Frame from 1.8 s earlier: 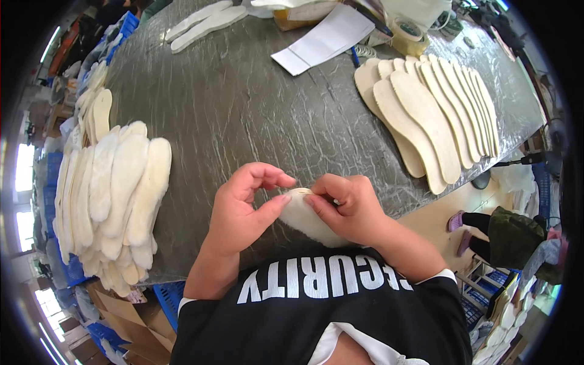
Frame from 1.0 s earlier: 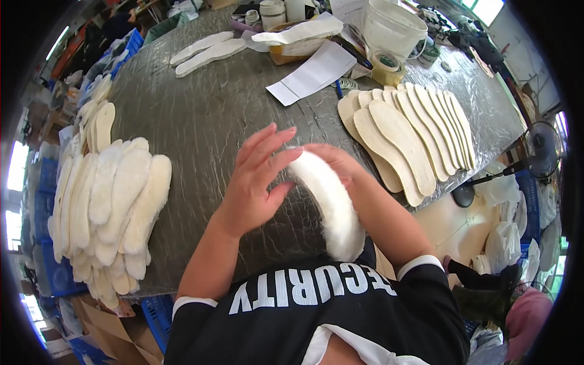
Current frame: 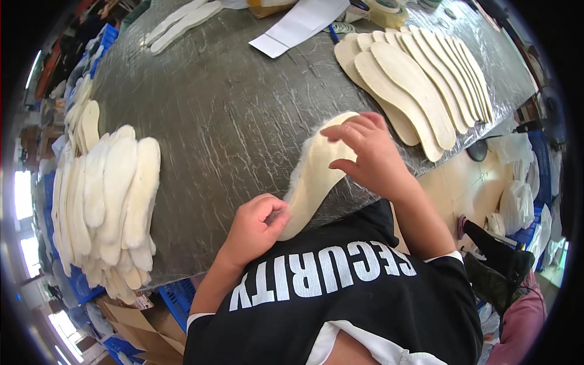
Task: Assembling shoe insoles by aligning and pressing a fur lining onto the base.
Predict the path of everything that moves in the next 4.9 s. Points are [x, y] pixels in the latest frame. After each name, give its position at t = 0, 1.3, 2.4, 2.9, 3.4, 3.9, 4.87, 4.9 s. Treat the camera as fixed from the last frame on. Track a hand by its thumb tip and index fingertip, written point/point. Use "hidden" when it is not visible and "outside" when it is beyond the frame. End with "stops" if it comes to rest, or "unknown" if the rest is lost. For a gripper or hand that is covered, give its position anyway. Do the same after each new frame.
fur-lined insole: [315, 175] [324, 174] [329, 177] [331, 178] [327, 176] [324, 174] [316, 171] [315, 170]
left hand: [285, 215]/[281, 208] [316, 191]/[311, 191] [319, 184]/[318, 187] [326, 192]/[320, 193] [323, 185]/[319, 185] [320, 179]/[316, 187] [322, 172]/[316, 172] [320, 169]/[317, 172]
right hand: [334, 164]/[325, 138] [319, 195]/[325, 193] [327, 199]/[336, 198] [334, 193]/[336, 197] [333, 189]/[339, 194] [333, 188]/[339, 191] [323, 176]/[331, 181] [324, 174]/[332, 179]

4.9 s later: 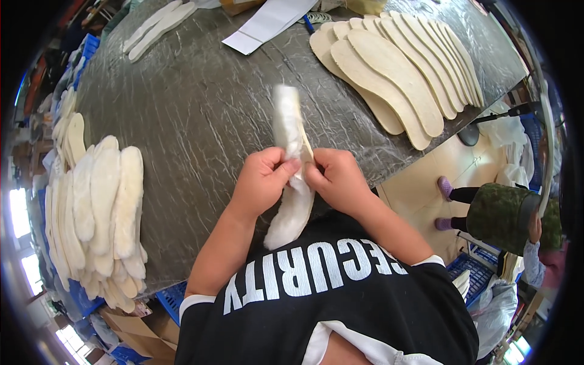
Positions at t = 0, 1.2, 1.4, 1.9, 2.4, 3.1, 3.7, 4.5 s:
fur-lined insole: [296, 168] [310, 152] [311, 162] [311, 176] [321, 185] [323, 204] [308, 210] [299, 216]
left hand: [301, 167]/[298, 170] [317, 153]/[308, 165] [324, 189]/[305, 169] [296, 206]/[296, 180] [319, 208]/[306, 192] [310, 227]/[299, 211] [287, 222]/[280, 204] [272, 234]/[266, 221]
right hand: [305, 171]/[314, 176] [313, 165]/[297, 165] [316, 161]/[298, 164] [328, 159]/[344, 130] [327, 194]/[330, 176] [331, 215]/[336, 204] [322, 214]/[331, 203] [313, 228]/[320, 217]

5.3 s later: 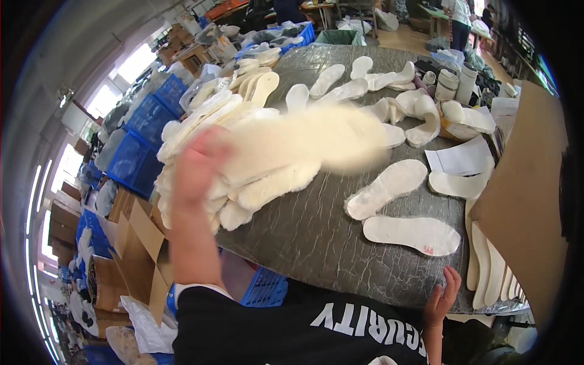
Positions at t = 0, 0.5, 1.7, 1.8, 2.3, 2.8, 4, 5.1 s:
fur-lined insole: [297, 141] [201, 117] hidden hidden hidden hidden hidden hidden
beige felt insole base: [495, 269] [495, 269] [542, 236] hidden [462, 189] [407, 203] [404, 231] [408, 255]
white fur lining with red mark: [412, 235] [412, 235] [412, 235] [412, 235] [412, 235] [391, 257] [394, 255] [405, 276]
left hand: [231, 151]/[230, 141] [164, 124]/[156, 122] [455, 281]/[469, 270] [469, 271]/[474, 259] [404, 159]/[430, 170] [377, 228]/[361, 197] [366, 260]/[361, 213] [368, 285]/[376, 244]
right hand: [436, 286]/[444, 272] [427, 269]/[438, 253] [543, 263]/[545, 262] [551, 256]/[553, 256] [419, 281]/[443, 261] [371, 290]/[374, 267] [376, 281]/[373, 272] [429, 266]/[422, 261]

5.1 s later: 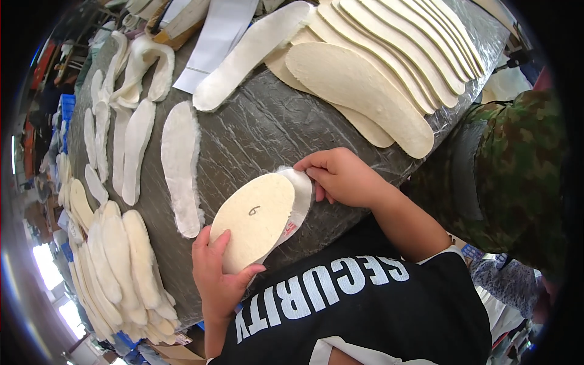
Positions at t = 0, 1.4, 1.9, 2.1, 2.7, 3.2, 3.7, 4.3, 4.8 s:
beige felt insole base: [251, 224] [267, 218] [268, 215] [273, 213] [270, 230] [274, 224] [273, 221] [268, 221] [258, 226]
white fur lining with red mark: [297, 208] [304, 211] [302, 209] [249, 196] [247, 216] [257, 206] [259, 203] [228, 230] [240, 230]
left hand: [265, 270]/[224, 235] [278, 262]/[248, 229] [281, 260]/[252, 225] [284, 257]/[254, 224] [250, 268]/[229, 246] [236, 250]/[230, 249] [238, 244]/[234, 242] [211, 251]/[210, 242] [235, 242]/[240, 242]
right hand: [309, 172]/[298, 173] [308, 172]/[296, 175] [309, 171]/[297, 171] [316, 172]/[305, 157] [322, 231]/[277, 186] [330, 235]/[291, 177] [320, 243]/[285, 186] [268, 252]/[225, 232] [266, 247]/[225, 224]

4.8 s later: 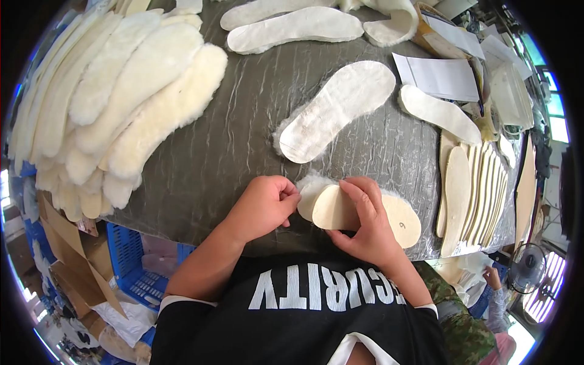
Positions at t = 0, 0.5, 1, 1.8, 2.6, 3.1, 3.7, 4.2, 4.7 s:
beige felt insole base: [365, 214] [366, 212] [366, 210] [355, 215] [342, 216] [341, 203] [343, 211] hidden hidden
white fur lining with red mark: [310, 192] [319, 181] [323, 178] [324, 188] [331, 181] [348, 185] [327, 223] hidden hidden
left hand: [299, 197]/[297, 200] [306, 195]/[305, 200] [310, 196]/[306, 202] [303, 214]/[301, 185] [322, 237]/[329, 196] [314, 223]/[332, 177] [315, 219]/[316, 203] unknown

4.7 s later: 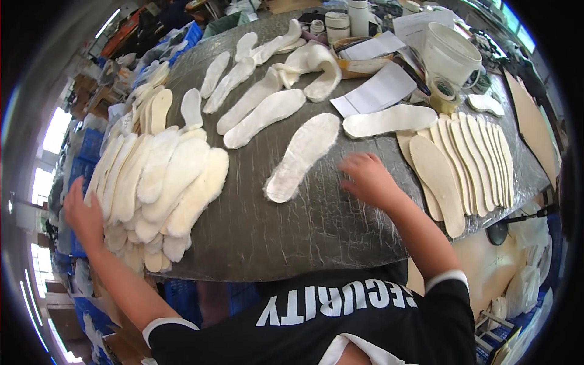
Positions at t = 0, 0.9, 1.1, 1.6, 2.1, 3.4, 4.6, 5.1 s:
beige felt insole base: [439, 182] [439, 182] [443, 177] [340, 169] [277, 201] [295, 205] [331, 201] [340, 214]
white fur lining: [301, 157] [301, 157] [301, 157] [301, 157] [322, 194] [332, 199] hidden [324, 197]
left hand: [94, 196]/[85, 179] [228, 206]/[229, 196] [399, 240]/[407, 231] [325, 156]/[368, 154] [270, 241]/[242, 199] [288, 236]/[274, 206] [312, 241]/[308, 205] [295, 229]/[293, 215]
right hand: [346, 185]/[342, 166] [444, 219]/[459, 197] [463, 216]/[463, 206] [374, 256]/[388, 211] [349, 188]/[341, 185] [345, 196]/[333, 189] [350, 216]/[348, 169] [360, 243]/[353, 191]

